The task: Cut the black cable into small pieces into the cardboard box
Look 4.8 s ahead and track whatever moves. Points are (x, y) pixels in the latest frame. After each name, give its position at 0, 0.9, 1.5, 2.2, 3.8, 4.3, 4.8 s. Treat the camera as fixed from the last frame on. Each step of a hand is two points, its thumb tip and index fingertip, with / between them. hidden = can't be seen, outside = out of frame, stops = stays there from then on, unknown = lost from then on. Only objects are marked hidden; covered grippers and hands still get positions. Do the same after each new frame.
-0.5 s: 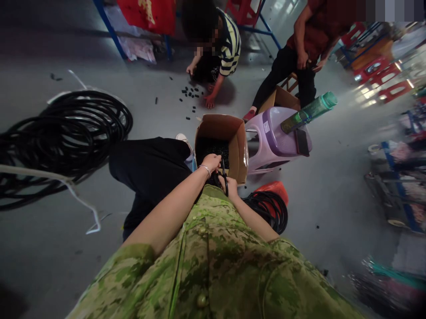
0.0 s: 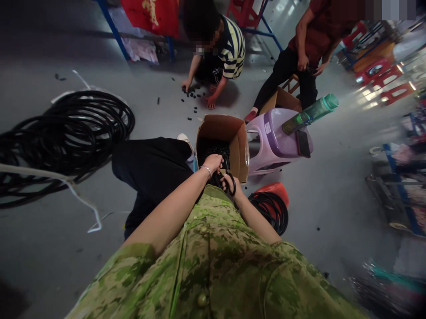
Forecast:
left hand: (221, 159)/(225, 161) (226, 165)/(226, 172) (227, 166)/(226, 170) (224, 160)/(223, 161) (225, 165)/(225, 167) stops
right hand: (223, 173)/(220, 181) (226, 179)/(228, 187) (223, 180)/(226, 190) (223, 175)/(223, 183) unknown

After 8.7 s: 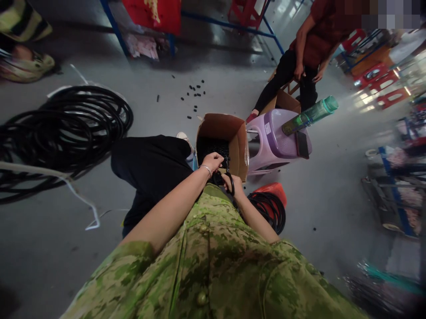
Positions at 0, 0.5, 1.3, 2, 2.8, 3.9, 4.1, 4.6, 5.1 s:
right hand: (222, 174)/(223, 183) (222, 171)/(222, 178) (222, 170)/(221, 177) (223, 171)/(224, 168) unknown

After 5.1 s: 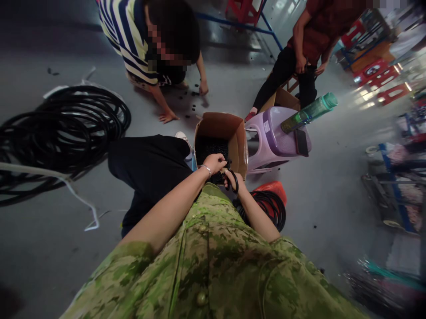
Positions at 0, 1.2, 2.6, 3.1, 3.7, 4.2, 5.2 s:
black-handled scissors: (232, 175) (230, 175) (239, 165) (240, 163) (250, 156) (247, 171) (241, 184)
black cable: (224, 162) (223, 161) (229, 163) (230, 166) (236, 170) (223, 155) (218, 157)
left hand: (225, 163)/(226, 164) (226, 160)/(224, 161) (236, 165)/(234, 163) (236, 166)/(231, 166) (239, 164)/(239, 169) (225, 147)/(222, 152) (222, 143)/(221, 146)
right hand: (224, 169)/(224, 179) (224, 169)/(224, 180) (233, 160)/(232, 167) (232, 158)/(235, 166) (242, 149)/(244, 156) (239, 165)/(240, 170) (233, 182)/(235, 186)

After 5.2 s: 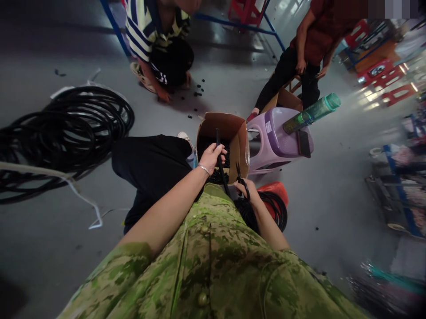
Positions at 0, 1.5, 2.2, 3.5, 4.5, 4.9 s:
black-handled scissors: (242, 184) (238, 176) (237, 177) (236, 177) (231, 180) (237, 177)
black cable: (219, 157) (228, 163) (228, 164) (227, 165) (223, 161) (225, 160)
left hand: (223, 143)/(223, 147) (230, 163)/(233, 162) (228, 163)/(231, 162) (229, 165)/(228, 168) (224, 155)/(225, 161) (225, 158)/(229, 162)
right hand: (234, 182)/(236, 187) (231, 173)/(232, 179) (231, 174)/(233, 183) (229, 173)/(231, 182) (223, 178)/(229, 188) (231, 173)/(230, 180)

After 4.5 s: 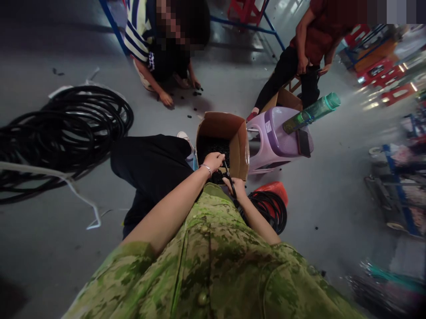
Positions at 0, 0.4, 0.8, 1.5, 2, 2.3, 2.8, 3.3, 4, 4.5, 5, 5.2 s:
black-handled scissors: (230, 180) (237, 177) (237, 177) (239, 177) (238, 177) (237, 178) (235, 177) (234, 176) (235, 176) (234, 178) (228, 182) (227, 182)
left hand: (224, 155)/(225, 160) (225, 158)/(228, 162) (227, 162)/(230, 166) (229, 163)/(228, 171) (228, 164)/(228, 172) (227, 164)/(226, 171) (228, 161)/(227, 164) (227, 160)/(225, 162) (227, 162)/(227, 164) (226, 161)/(225, 164) (225, 165)/(223, 166) (224, 166)/(221, 167)
right hand: (223, 178)/(229, 188) (231, 173)/(230, 180) (230, 174)/(233, 180) (231, 177)/(235, 180) (230, 178)/(234, 182) (230, 179)/(237, 186) (228, 175)/(232, 186) (228, 174)/(230, 184) (227, 173)/(229, 179) (228, 175)/(229, 185) (223, 179)/(226, 189) (222, 179)/(226, 191)

